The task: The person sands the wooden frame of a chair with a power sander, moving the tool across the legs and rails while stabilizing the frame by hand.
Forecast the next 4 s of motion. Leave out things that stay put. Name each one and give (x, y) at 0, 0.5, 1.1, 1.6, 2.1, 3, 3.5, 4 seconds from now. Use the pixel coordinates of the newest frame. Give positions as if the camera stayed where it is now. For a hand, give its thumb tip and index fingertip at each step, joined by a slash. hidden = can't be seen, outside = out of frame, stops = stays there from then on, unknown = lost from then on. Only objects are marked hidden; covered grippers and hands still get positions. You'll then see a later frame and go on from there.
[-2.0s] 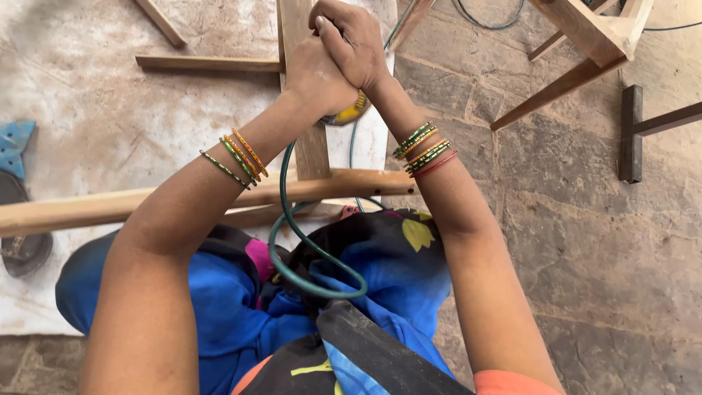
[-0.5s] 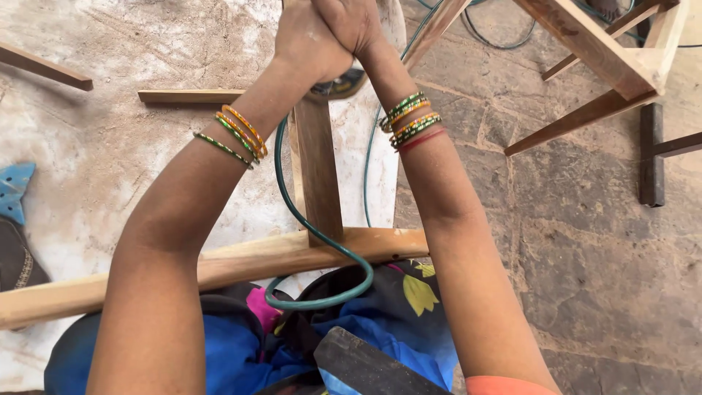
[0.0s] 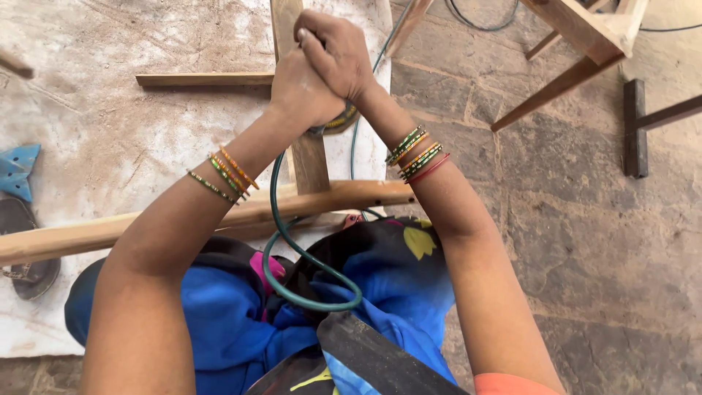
left hand: (335, 89)/(327, 70) (341, 130)/(325, 104) (306, 67)/(299, 41) outside outside (350, 104)/(333, 88) (325, 8)/(319, 7) (327, 22)/(320, 7)
right hand: (304, 37)/(302, 35) (297, 91)/(296, 82) (265, 17)/(266, 11) unknown

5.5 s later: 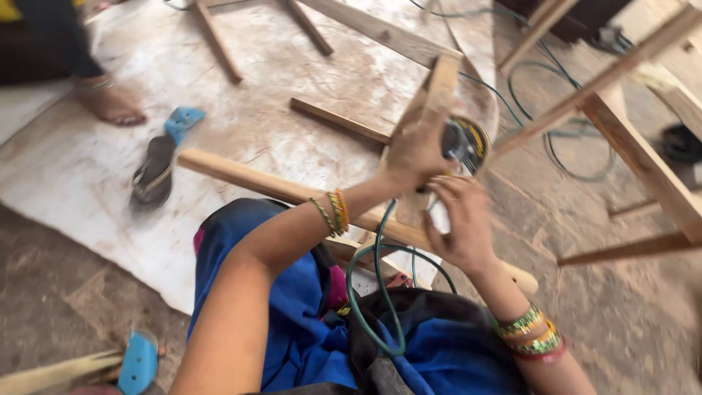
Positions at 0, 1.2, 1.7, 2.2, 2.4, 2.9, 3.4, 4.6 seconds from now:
left hand: (462, 166)/(461, 101) (379, 140)/(352, 71) (409, 164)/(408, 96) (412, 165)/(411, 95) (421, 150)/(410, 76) (434, 88)/outside (414, 92)/(375, 10) (430, 86)/(405, 13)
right hand: (428, 212)/(434, 185) (353, 222)/(354, 202) (361, 238)/(351, 214) (350, 253)/(338, 213) (353, 264)/(336, 224) (351, 292)/(340, 271) (353, 264)/(340, 266) (376, 341)/(358, 328)

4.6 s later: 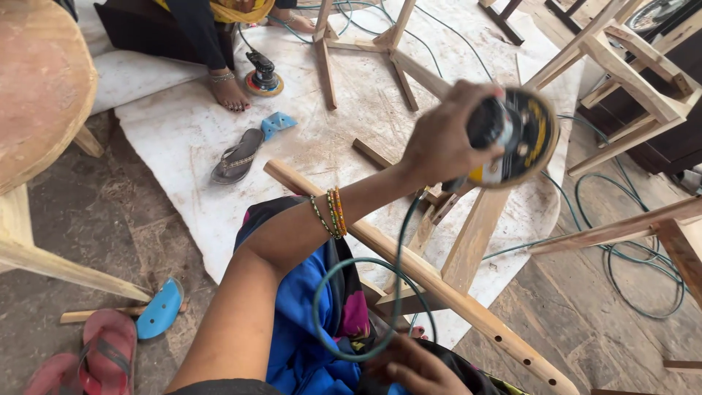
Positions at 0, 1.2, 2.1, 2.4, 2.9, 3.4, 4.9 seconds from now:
left hand: (504, 152)/(500, 94) (495, 202)/(517, 167) (502, 212)/(524, 167) (494, 204)/(512, 172) (523, 214)/(524, 188) (524, 192)/(528, 180) (521, 200)/(524, 167)
right hand: (392, 365)/(377, 349) (492, 301)/(488, 310) (491, 303)/(487, 309) (488, 302)/(484, 310) (490, 310)/(483, 314) (481, 324)/(488, 326) (474, 318)/(485, 322)

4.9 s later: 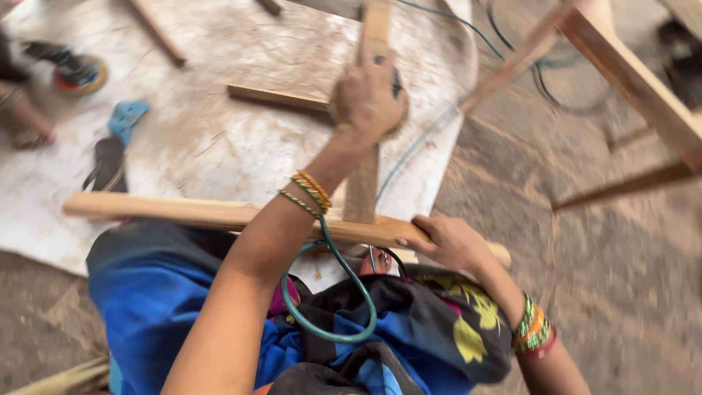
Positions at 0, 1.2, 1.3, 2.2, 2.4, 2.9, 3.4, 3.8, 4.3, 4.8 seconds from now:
left hand: (403, 92)/(389, 52) (392, 87)/(379, 58) (395, 87)/(381, 55) (337, 64)/(322, 30) (346, 63)/(338, 31) (367, 17)/outside outside (387, 21)/(385, 4) (368, 58)/(362, 34) (360, 96)/(351, 73)
right hand: (400, 242)/(417, 236) (400, 249)/(419, 243) (398, 251)/(418, 244) (366, 205)/(383, 159) (316, 43)/(328, 1) outside outside outside (304, 36)/(314, 37) (297, 70)/(305, 68)

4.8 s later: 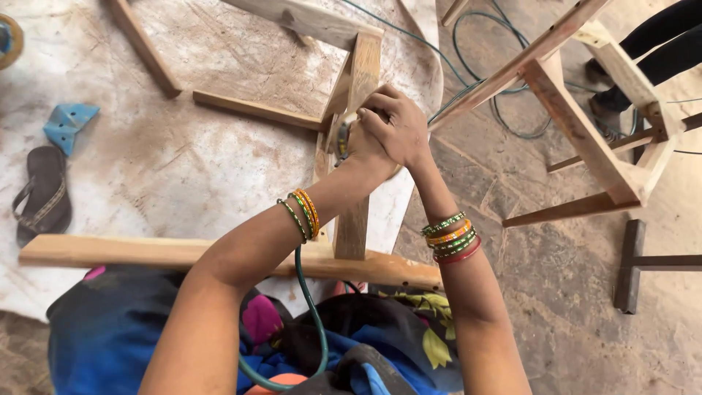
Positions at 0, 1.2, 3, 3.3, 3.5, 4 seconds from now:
left hand: (403, 138)/(395, 113) (397, 42)/(391, 24) (399, 55)/(395, 50) (398, 54)/(394, 46) (396, 71)/(396, 50) (397, 160)/(389, 126)
right hand: (363, 116)/(364, 111) outside unknown

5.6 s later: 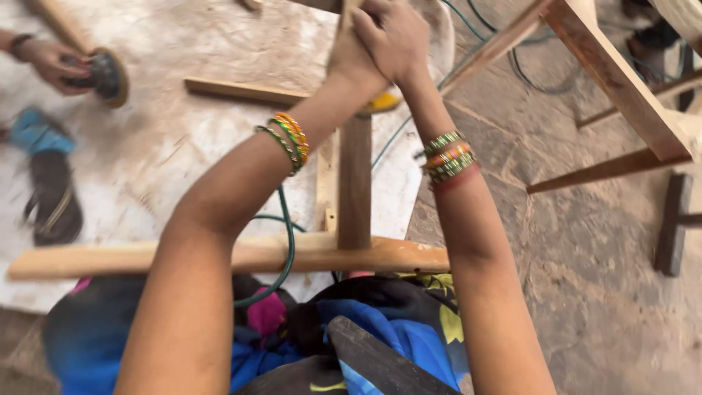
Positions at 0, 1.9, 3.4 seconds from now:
left hand: (391, 50)/(385, 30) (383, 29)/(375, 16) (390, 64)/(383, 54)
right hand: (362, 20)/(367, 20) outside (359, 14)/(361, 12)

